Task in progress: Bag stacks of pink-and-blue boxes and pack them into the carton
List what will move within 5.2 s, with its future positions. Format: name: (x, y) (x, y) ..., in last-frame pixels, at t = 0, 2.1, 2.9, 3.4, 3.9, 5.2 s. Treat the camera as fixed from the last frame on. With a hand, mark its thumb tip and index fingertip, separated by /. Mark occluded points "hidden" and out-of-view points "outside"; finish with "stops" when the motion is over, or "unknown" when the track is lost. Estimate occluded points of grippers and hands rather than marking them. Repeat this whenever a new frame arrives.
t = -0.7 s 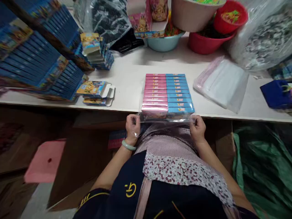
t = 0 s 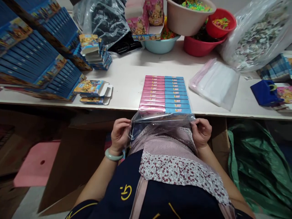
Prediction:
stack of pink-and-blue boxes: (165, 96) (165, 96) (165, 96) (165, 96) (165, 96) (164, 70)
clear plastic bag: (163, 108) (155, 106) (162, 111) (165, 113) (165, 113) (165, 71)
left hand: (131, 128)/(129, 126) (118, 116)/(128, 115) (116, 127)/(122, 119) (117, 143)/(124, 139) (136, 142)/(138, 140) (134, 87)/(133, 92)
right hand: (192, 126)/(198, 122) (117, 115)/(121, 116) unknown

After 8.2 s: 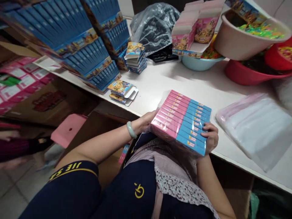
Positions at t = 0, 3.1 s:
stack of pink-and-blue boxes: (182, 122) (112, 149)
clear plastic bag: (182, 123) (112, 149)

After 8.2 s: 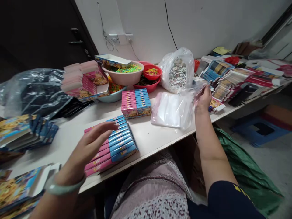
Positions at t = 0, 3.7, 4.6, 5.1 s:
clear plastic bag: hidden (115, 127) (117, 138) (125, 163)
left hand: (112, 130)/(116, 125) (94, 147)/(90, 151) (83, 165)/(82, 163) outside

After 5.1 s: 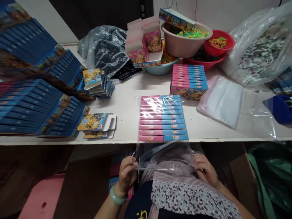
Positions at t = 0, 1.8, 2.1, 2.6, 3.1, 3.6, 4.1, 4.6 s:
clear plastic bag: (163, 133) (169, 144) (169, 144) (168, 147) (172, 143) (170, 148) (169, 139) (168, 133)
left hand: (135, 161)/(133, 163) (125, 167)/(128, 164) (126, 180)/(134, 180) (118, 174)/(124, 163) (125, 176)/(132, 166) (100, 211)/(127, 175) (139, 172)/(138, 171) (145, 161)/(143, 163)
right hand: (194, 164)/(195, 163) (192, 165)/(191, 155) (118, 175)/(126, 173) unknown

